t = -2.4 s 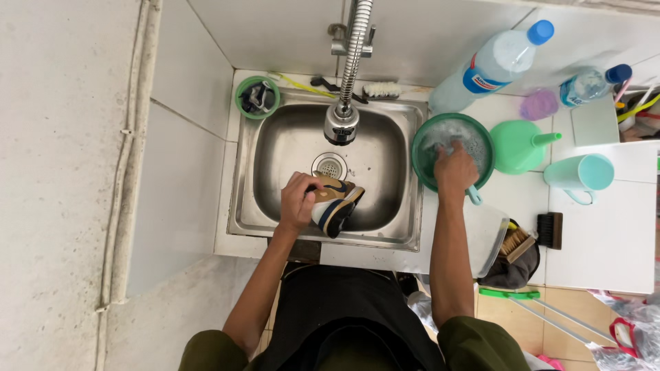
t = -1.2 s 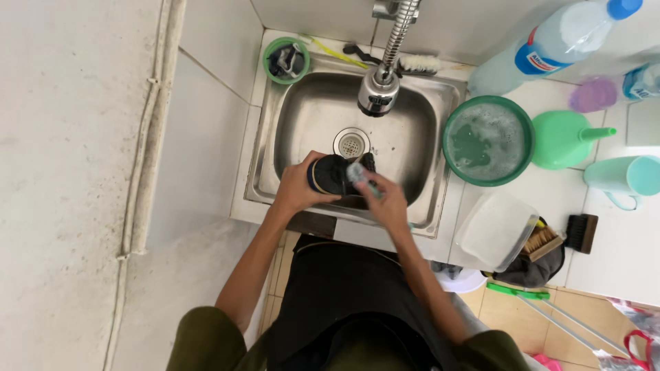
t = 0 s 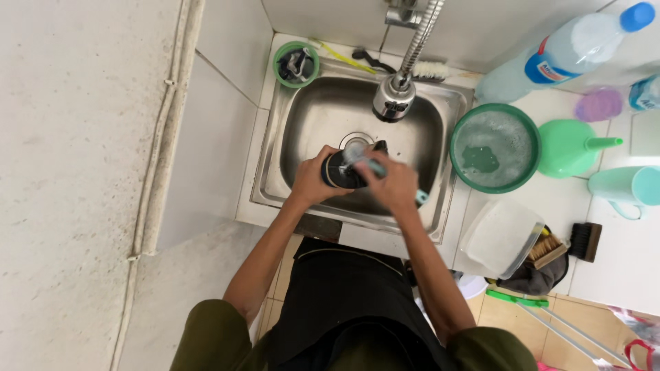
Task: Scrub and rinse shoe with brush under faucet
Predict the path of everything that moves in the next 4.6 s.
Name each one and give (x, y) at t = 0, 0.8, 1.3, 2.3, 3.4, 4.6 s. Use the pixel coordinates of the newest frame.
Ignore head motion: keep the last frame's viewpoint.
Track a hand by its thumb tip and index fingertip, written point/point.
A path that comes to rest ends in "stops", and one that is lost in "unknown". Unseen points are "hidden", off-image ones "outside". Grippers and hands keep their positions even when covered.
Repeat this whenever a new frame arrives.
light blue scrub brush: (379, 171) (373, 179) (370, 186) (374, 169) (386, 178) (395, 180)
left hand: (355, 191)/(341, 156) (353, 194)/(347, 149) (343, 195)/(341, 154) stops
right hand: (357, 164)/(364, 154) (346, 184)/(348, 169) (347, 191)/(350, 178) (348, 160)/(359, 155) (368, 169)/(377, 168) (377, 170)/(385, 167)

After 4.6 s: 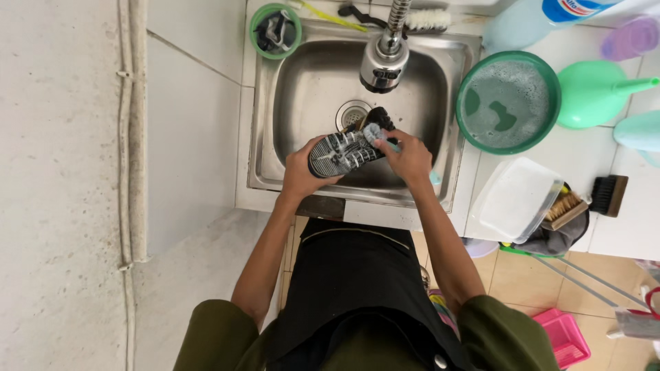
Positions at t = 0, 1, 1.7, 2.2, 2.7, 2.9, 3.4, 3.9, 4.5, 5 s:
tan and navy sneaker with black sole: (350, 147) (343, 167) (328, 198) (332, 194) (333, 194) (335, 195) (337, 199) stops
light blue scrub brush: (396, 150) (393, 163) (381, 195) (388, 204) (403, 202) (418, 196) (419, 198) (416, 213) (408, 190) (419, 194)
left hand: (344, 175)/(329, 134) (343, 195)/(330, 147) (313, 229)/(301, 179) (313, 224)/(303, 176) (313, 224)/(304, 176) (316, 225)/(306, 178) (315, 230)/(309, 187) (313, 234)/(305, 190) stops
right hand: (376, 141)/(384, 137) (371, 157)/(375, 152) (356, 200)/(363, 186) (366, 208)/(372, 195) (386, 204)/(396, 192) (391, 189)/(404, 183) (396, 189)/(406, 184) (393, 206)/(401, 200) (383, 174)/(394, 175) (393, 177)/(403, 177)

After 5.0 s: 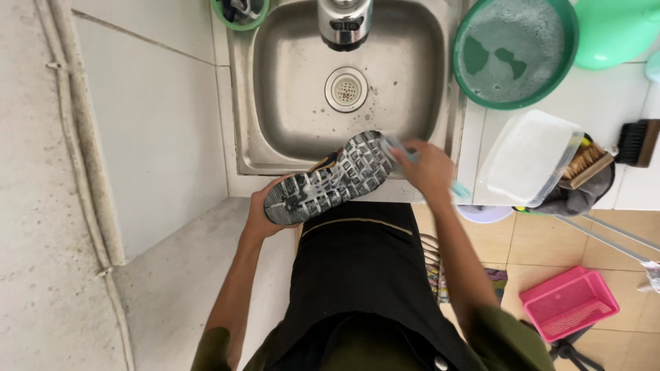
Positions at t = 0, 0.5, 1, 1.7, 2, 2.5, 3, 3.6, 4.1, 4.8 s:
tan and navy sneaker with black sole: (329, 182) (327, 182) (336, 192) (333, 194) (310, 181) (288, 184) (279, 187) (273, 195) stops
light blue scrub brush: (418, 164) (419, 167) (420, 145) (431, 140) (422, 104) outside (362, 111) (345, 101) (345, 102) (348, 89)
left hand: (308, 219)/(294, 173) (306, 219)/(291, 177) (309, 227)/(308, 202) (304, 225)/(302, 195) (298, 216)/(280, 164) (299, 216)/(283, 154) (289, 218)/(276, 151) (289, 229)/(268, 170) (290, 228)/(268, 168) (296, 229)/(274, 166)
right hand: (388, 147)/(400, 147) (391, 156)/(399, 155) (396, 131)/(400, 135) (413, 123)/(411, 129) (439, 71)/(401, 75) outside (342, 66)/(340, 77) (343, 34)/(328, 72) (335, 44)/(323, 77) (321, 78)/(319, 80)

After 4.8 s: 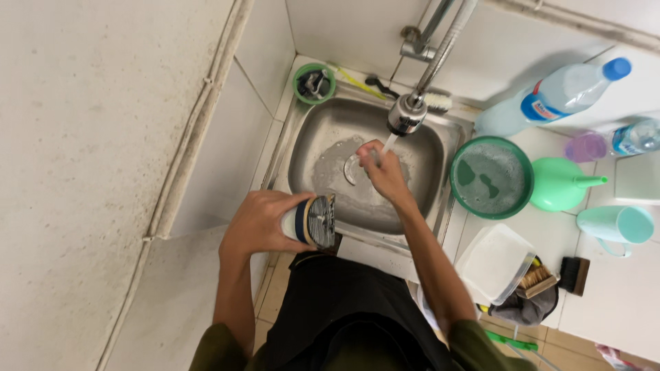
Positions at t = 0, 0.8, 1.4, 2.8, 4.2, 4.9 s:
tan and navy sneaker with black sole: (310, 221) (335, 226) (347, 221) (361, 194) (356, 202) (358, 206)
light blue scrub brush: (377, 165) (422, 122) (443, 86) (368, 212) (385, 224) (373, 238)
left hand: (316, 253)/(316, 197) (339, 254)/(352, 204) (352, 246)/(364, 198) (356, 221)/(355, 181) (354, 225)/(353, 189) (349, 227)/(348, 191)
right hand: (361, 151)/(359, 152) (424, 88)/(419, 97) (434, 70)/(443, 63) (342, 201)/(352, 194) (354, 219)/(360, 209) (346, 223)/(357, 218)

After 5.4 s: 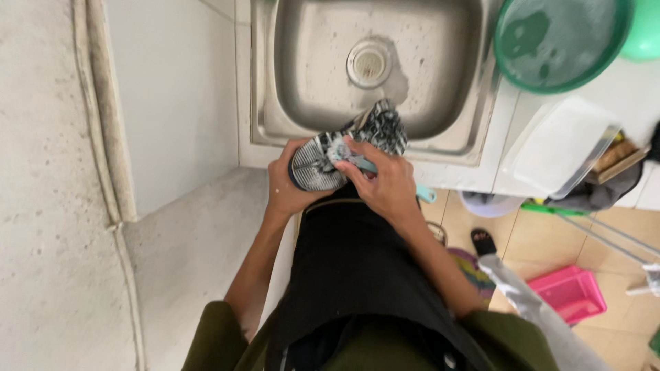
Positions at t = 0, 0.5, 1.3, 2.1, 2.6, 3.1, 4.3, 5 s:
tan and navy sneaker with black sole: (345, 149) (339, 165) (329, 158) (323, 161) (325, 161) (329, 169) (309, 168) (315, 187)
light blue scrub brush: (373, 169) (395, 148) (411, 129) (404, 165) (388, 171) (411, 135) (387, 140) (407, 164)
left hand: (341, 183)/(316, 141) (334, 198)/(313, 149) (315, 193)/(290, 155) (311, 194)/(283, 158) (308, 197)/(282, 161) (310, 208)/(288, 168) (297, 206)/(268, 176) (296, 224)/(278, 191)
right hand: (334, 163)/(344, 145) (357, 147)/(366, 130) (378, 113)/(390, 108) (371, 159)/(381, 147) (348, 165)/(361, 150) (376, 121)/(389, 116) (353, 140)/(360, 130) (372, 172)/(379, 157)

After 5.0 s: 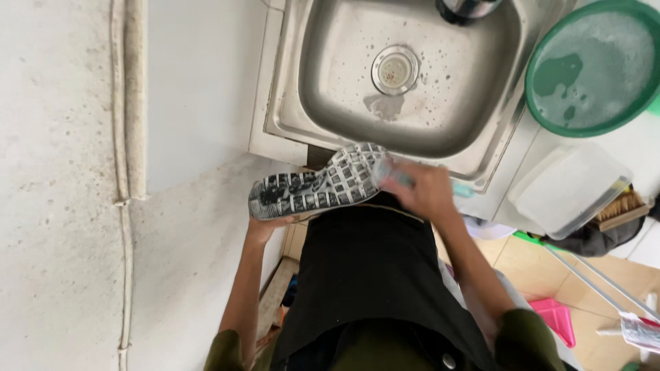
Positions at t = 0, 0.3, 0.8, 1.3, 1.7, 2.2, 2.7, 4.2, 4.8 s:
tan and navy sneaker with black sole: (320, 187) (320, 189) (323, 189) (329, 187) (340, 180) (339, 175) (342, 174) (384, 178) (387, 189)
light blue scrub brush: (416, 180) (418, 180) (394, 168) (398, 171) (428, 160) (416, 165) (443, 160) (517, 176) (520, 177)
left hand: (295, 220)/(283, 184) (299, 222)/(280, 178) (301, 220)/(285, 177) (304, 228)/(301, 164) (305, 218)/(308, 170) (306, 213)/(306, 162) (343, 209)/(342, 153) (356, 214)/(362, 145) (357, 218)/(368, 149)
right hand: (380, 182)/(389, 168) (386, 179)/(391, 167) (356, 162)/(369, 154) (356, 161)/(369, 149) (394, 145)/(408, 136) (382, 160)/(396, 149) (406, 152)/(419, 135) (472, 192)/(485, 158) (496, 188)/(497, 153)

